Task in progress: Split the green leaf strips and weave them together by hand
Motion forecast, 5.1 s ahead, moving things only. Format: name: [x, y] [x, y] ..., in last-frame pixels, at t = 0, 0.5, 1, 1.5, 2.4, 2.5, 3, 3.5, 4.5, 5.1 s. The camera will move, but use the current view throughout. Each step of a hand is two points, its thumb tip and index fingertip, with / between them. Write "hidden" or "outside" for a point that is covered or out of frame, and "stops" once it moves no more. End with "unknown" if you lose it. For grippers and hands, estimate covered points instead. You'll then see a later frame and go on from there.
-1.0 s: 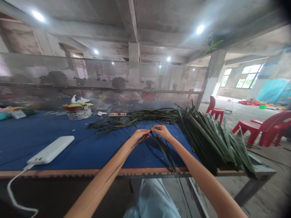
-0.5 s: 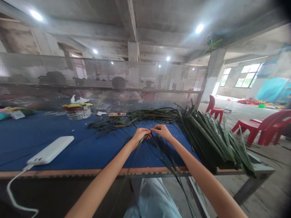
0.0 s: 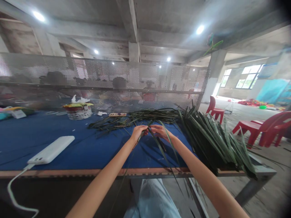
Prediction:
left hand: [149, 126]/[149, 129] [155, 129]/[153, 132] [155, 130]/[153, 134] [155, 131]/[153, 136] [154, 131]/[153, 133] [154, 130]/[153, 133] [150, 125]/[148, 129] [154, 129]/[152, 132] [151, 127]/[150, 129] [152, 127]/[152, 129]

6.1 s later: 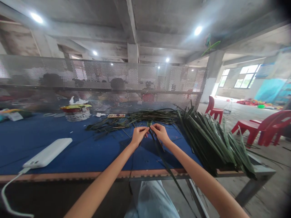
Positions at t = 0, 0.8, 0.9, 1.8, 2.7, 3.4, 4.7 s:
right hand: [150, 126]/[151, 129] [149, 129]/[149, 133] [149, 130]/[149, 133] [148, 133]/[152, 137] [148, 130]/[149, 137] [147, 130]/[149, 137] [149, 131]/[150, 131]

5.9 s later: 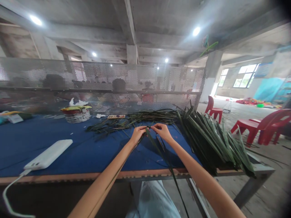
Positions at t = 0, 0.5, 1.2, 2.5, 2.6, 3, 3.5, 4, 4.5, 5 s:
right hand: [151, 127]/[152, 130] [151, 128]/[151, 130] [150, 130]/[148, 129] [151, 128]/[150, 129] [151, 128]/[149, 128] [152, 130]/[148, 129] [151, 129]/[150, 129] [152, 129]/[154, 133] [162, 117]/[161, 121] [163, 117]/[163, 117]

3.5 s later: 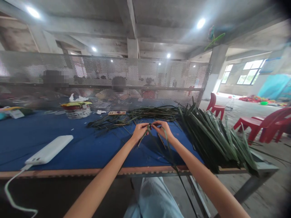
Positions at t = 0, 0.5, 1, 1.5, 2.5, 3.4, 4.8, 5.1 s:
right hand: [152, 125]/[151, 126] [153, 125]/[155, 130] [164, 114]/[162, 117] [165, 114]/[164, 113] [151, 124]/[153, 130] [152, 125]/[152, 128] [166, 113]/[164, 115] [162, 117]/[161, 119]

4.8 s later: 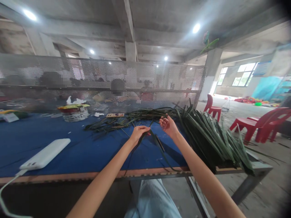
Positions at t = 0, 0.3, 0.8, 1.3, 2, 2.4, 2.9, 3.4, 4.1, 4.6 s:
right hand: [164, 115]/[162, 117] [160, 119]/[159, 121] [160, 121]/[161, 124] [155, 124]/[157, 126] [151, 125]/[151, 126] [151, 128]/[150, 128] [150, 130]/[150, 132] [149, 135]/[149, 137] [149, 132]/[150, 138] [149, 130]/[151, 136]

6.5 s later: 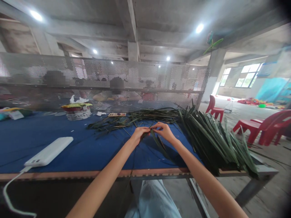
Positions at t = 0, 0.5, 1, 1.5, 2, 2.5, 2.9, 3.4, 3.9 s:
left hand: [151, 130]/[150, 129] [153, 129]/[152, 129] [151, 128]/[152, 128] [156, 131]/[155, 132] [152, 130]/[152, 132] stops
right hand: [153, 130]/[151, 129] [153, 129]/[154, 128] [153, 129]/[151, 128] [153, 129]/[153, 129] [155, 123]/[155, 129] [151, 129]/[152, 131] [153, 127]/[151, 129] stops

